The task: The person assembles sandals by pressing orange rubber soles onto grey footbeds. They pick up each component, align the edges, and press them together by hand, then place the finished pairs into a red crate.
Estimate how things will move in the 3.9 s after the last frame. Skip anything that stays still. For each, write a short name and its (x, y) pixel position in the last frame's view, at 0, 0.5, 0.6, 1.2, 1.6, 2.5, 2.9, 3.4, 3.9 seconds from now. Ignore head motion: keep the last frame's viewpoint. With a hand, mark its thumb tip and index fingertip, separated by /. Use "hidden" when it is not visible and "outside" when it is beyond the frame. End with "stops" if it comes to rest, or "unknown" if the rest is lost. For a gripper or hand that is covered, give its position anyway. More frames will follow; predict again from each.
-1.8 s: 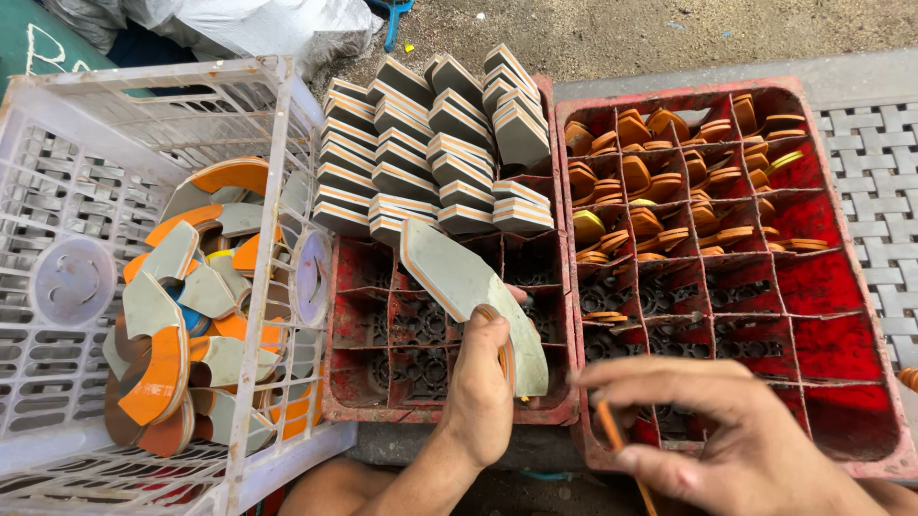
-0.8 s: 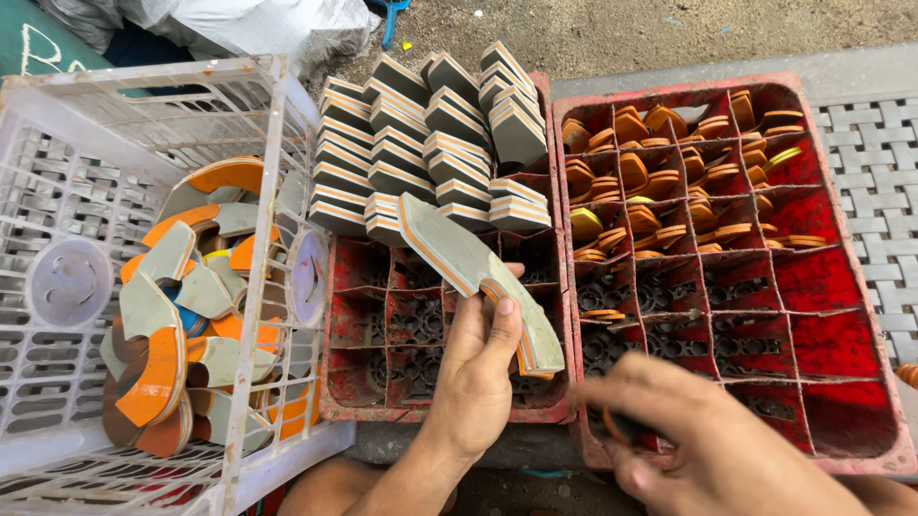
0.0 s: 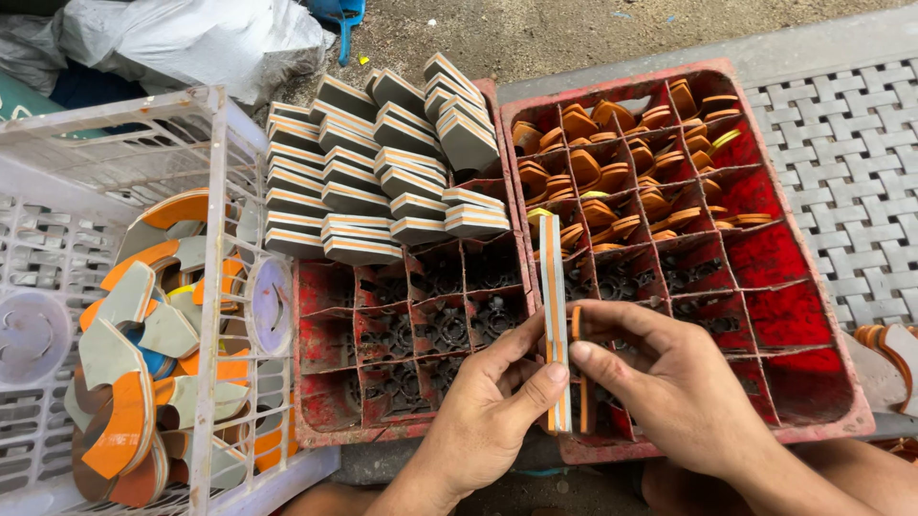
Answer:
grey footbed stack with orange stripe: (554, 322) (554, 322) (555, 323) (538, 321) (530, 320) (530, 329) (556, 346) stops
curved orange rubber sole piece: (581, 370) (570, 369) (571, 370) (562, 370) (554, 366) (553, 374) (573, 384) (571, 385) (570, 391)
left hand: (560, 365)/(564, 312) (561, 367)/(560, 310) (562, 368)/(559, 311) (562, 370)/(570, 316) (554, 370)/(563, 321) (550, 380)/(559, 329) (566, 396)/(547, 307) (566, 390)/(569, 329) (567, 400)/(536, 296)
right hand: (584, 352)/(572, 315) (573, 347)/(558, 314) (574, 348)/(557, 316) (573, 385)/(559, 285) (559, 461)/(550, 299) (561, 463)/(554, 307) (584, 366)/(579, 298) (569, 365)/(567, 323) (567, 383)/(542, 320)

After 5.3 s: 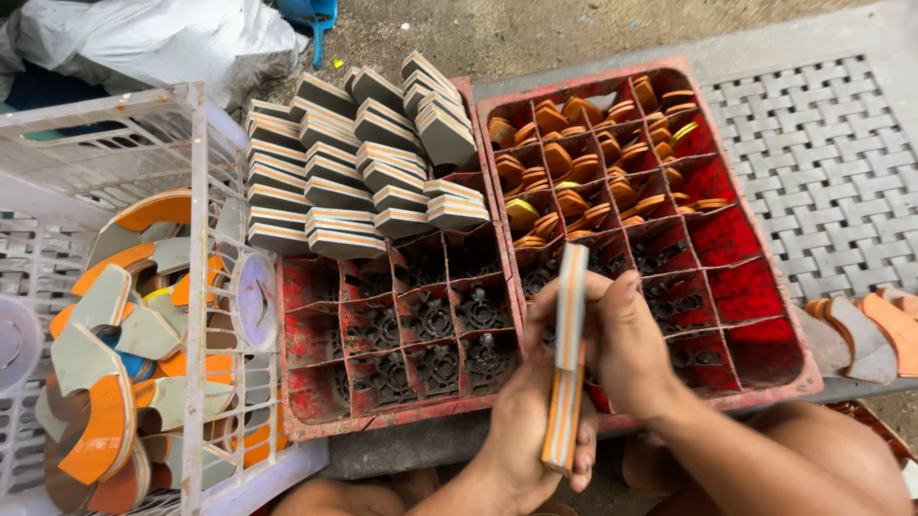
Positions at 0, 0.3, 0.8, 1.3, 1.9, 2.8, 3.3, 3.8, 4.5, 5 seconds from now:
grey footbed stack with orange stripe: (568, 358) (589, 373) (583, 373) (576, 382) (542, 310) (547, 315) (553, 312) (545, 301) (572, 303) (560, 289)
curved orange rubber sole piece: (578, 409) (591, 422) (589, 426) (578, 435) (525, 377) (557, 381) (563, 376) (569, 371) (572, 363) (575, 358)
left hand: (549, 350)/(588, 363) (561, 358)/(601, 372) (551, 352)/(592, 359) (545, 349)/(596, 364) (487, 346)/(508, 352) (563, 386)/(541, 333) (572, 384)/(548, 335) (594, 402)/(555, 309) (578, 388)/(551, 324) (588, 397)/(552, 344)
right hand: (633, 276)/(539, 310) (671, 311)/(561, 326) (687, 312)/(551, 342) (640, 346)/(553, 355) (553, 356)/(535, 320) (544, 379)/(516, 338) (550, 371)/(528, 362) (568, 339)/(521, 324) (579, 360)/(541, 317) (584, 336)/(539, 317)

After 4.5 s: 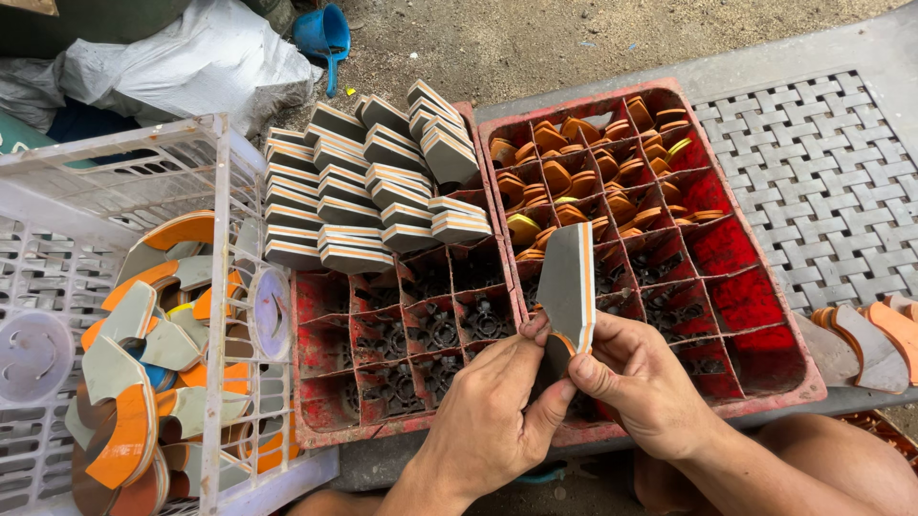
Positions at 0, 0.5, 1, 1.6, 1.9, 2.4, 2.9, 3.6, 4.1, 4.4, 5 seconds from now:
grey footbed stack with orange stripe: (568, 308) (557, 296) (554, 305) (544, 310) (525, 302) (18, 450) hidden hidden hidden hidden hidden
grey footbed stack with orange stripe: (356, 261) (356, 261) (356, 261) (356, 261) (356, 261) (356, 261) (356, 261) (356, 261) (356, 261) (358, 282) (568, 314)
left hand: (574, 385)/(549, 328) (586, 397)/(551, 349) (587, 404)/(544, 340) (561, 372)/(539, 354) (548, 366)/(529, 338) outside (11, 419)/outside (346, 329)/(335, 328) (373, 275)/(316, 280) (361, 266)/(339, 286) (546, 404)/(518, 354)
right hand: (576, 361)/(541, 324) (580, 338)/(539, 323) (576, 348)/(562, 322) (566, 323)/(558, 323) (553, 328)/(537, 316) (601, 355)/(602, 321) (651, 302)/(655, 281) (565, 339)/(568, 317) (563, 348)/(571, 320) (564, 362)/(570, 333) (580, 339)/(568, 298)

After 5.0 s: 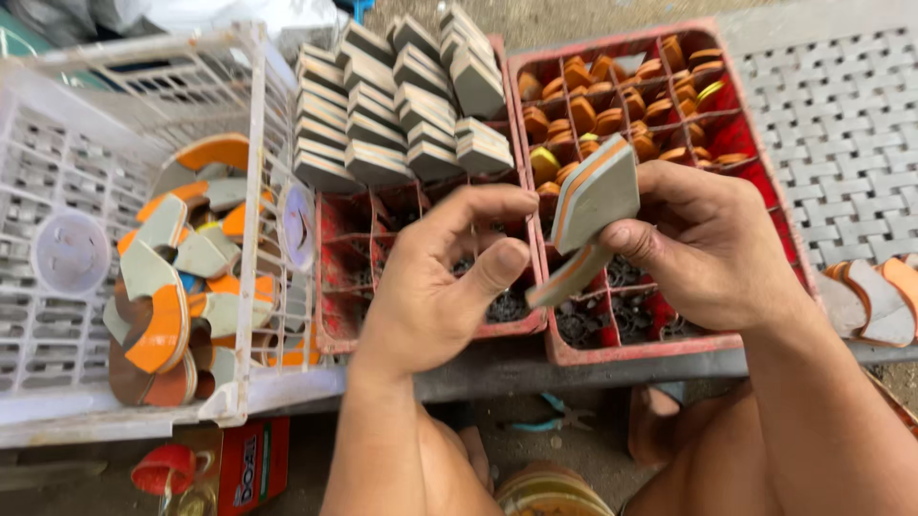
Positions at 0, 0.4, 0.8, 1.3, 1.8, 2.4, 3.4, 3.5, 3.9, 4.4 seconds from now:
grey footbed stack with orange stripe: (588, 215) (528, 184) (480, 191) (495, 200) (507, 208) (508, 209) (474, 199) (481, 198) (535, 219) (565, 231)
curved orange rubber sole piece: (561, 238) (561, 238) (566, 225) (628, 207) (650, 200) (594, 226) (644, 266) (649, 271) (673, 291) (621, 281)
curved orange sole piece with brown face: (564, 243) (564, 243) (564, 243) (564, 243) (564, 243) hidden (600, 253) (597, 257) (616, 292) (616, 292)
left hand: (561, 271)/(537, 235) (526, 248)/(519, 201) (493, 253)/(488, 221) (500, 256)/(507, 228) (515, 257)/(522, 230) (511, 256)/(519, 227) (481, 250)/(492, 223) (487, 253)/(497, 225) (542, 265)/(549, 242) (568, 278)/(572, 248)
right hand: (598, 236)/(589, 202) (573, 214)/(564, 185) (576, 228)/(574, 223) (653, 147)/(641, 135) (632, 216)/(647, 169) (588, 241)/(585, 215) (678, 354)/(646, 315) (678, 345)/(646, 314) (656, 303)/(664, 258) (609, 270)/(601, 233)

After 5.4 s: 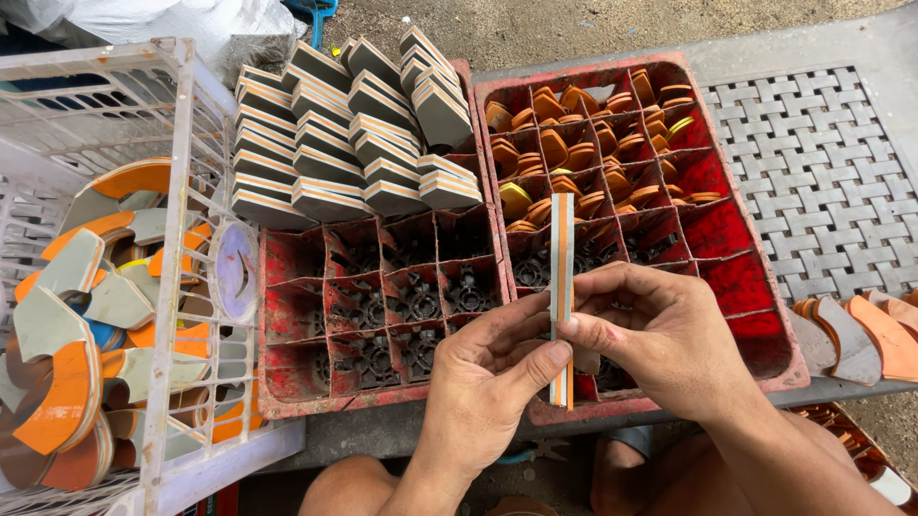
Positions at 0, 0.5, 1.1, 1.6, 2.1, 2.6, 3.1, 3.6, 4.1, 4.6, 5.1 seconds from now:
grey footbed stack with orange stripe: (561, 294) (551, 282) (546, 279) (540, 282) (559, 302) (556, 302) (558, 264) (551, 268) (578, 265) (577, 273) (568, 265)
curved orange rubber sole piece: (571, 351) (568, 335) (562, 328) (557, 331) (565, 342) (565, 343) (558, 333) (555, 336) (562, 335) (564, 343) (562, 333)
left hand: (564, 347)/(556, 294) (564, 346)/(555, 288) (556, 340)/(552, 291) (554, 343)/(559, 301) (555, 353)/(555, 299) (558, 357)/(562, 308) (544, 344)/(532, 310) (549, 352)/(538, 352) (587, 389)/(559, 294) (581, 379)/(562, 306) (569, 364)/(551, 309)
right hand: (570, 320)/(567, 296) (567, 310)/(566, 274) (555, 412)/(556, 254) (549, 418)/(557, 252) (563, 334)/(546, 288) (573, 331)/(549, 294) (581, 293)/(581, 286) (573, 299)/(581, 290) (592, 324)/(609, 296) (587, 336)/(621, 327) (589, 315)/(615, 297)

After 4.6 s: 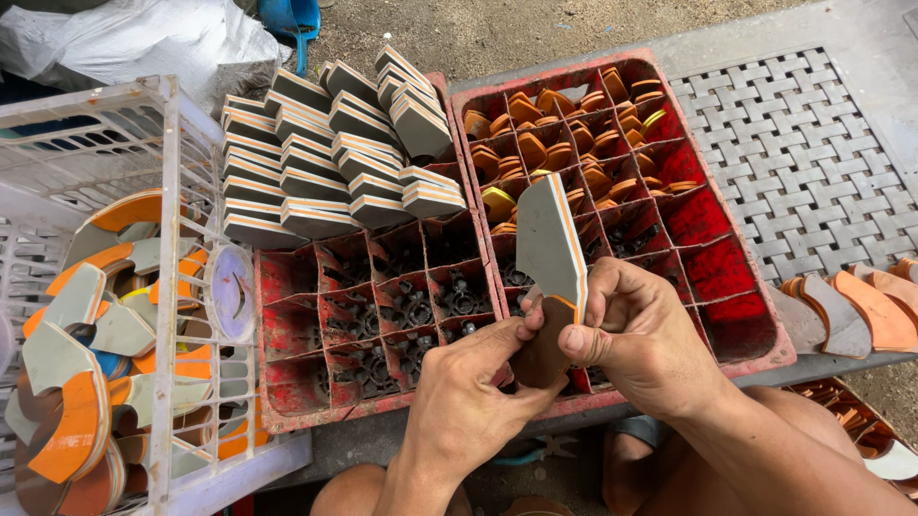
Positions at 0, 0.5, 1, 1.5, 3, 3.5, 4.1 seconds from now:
grey footbed stack with orange stripe: (552, 275) (544, 268) (569, 262) (587, 295) (686, 190) (620, 251) (599, 256)
curved orange rubber sole piece: (545, 344) (543, 335) (546, 319) (565, 369) (682, 282) (597, 316) (586, 320)
curved orange sole piece with brown face: (574, 350) (574, 350) (574, 350) (574, 350) (574, 305) (557, 292) (556, 296)
left hand: (566, 378)/(543, 308) (553, 364)/(530, 312) (535, 341)/(520, 319) (535, 346)/(515, 319) (531, 318)/(545, 266) (581, 332)/(547, 318) (572, 332)/(556, 321)
right hand: (563, 337)/(597, 325) (567, 315)/(591, 295) (557, 297)/(541, 272) (556, 326)/(540, 284) (674, 219)/(639, 179) (582, 275)/(574, 240) (571, 281)/(569, 250)

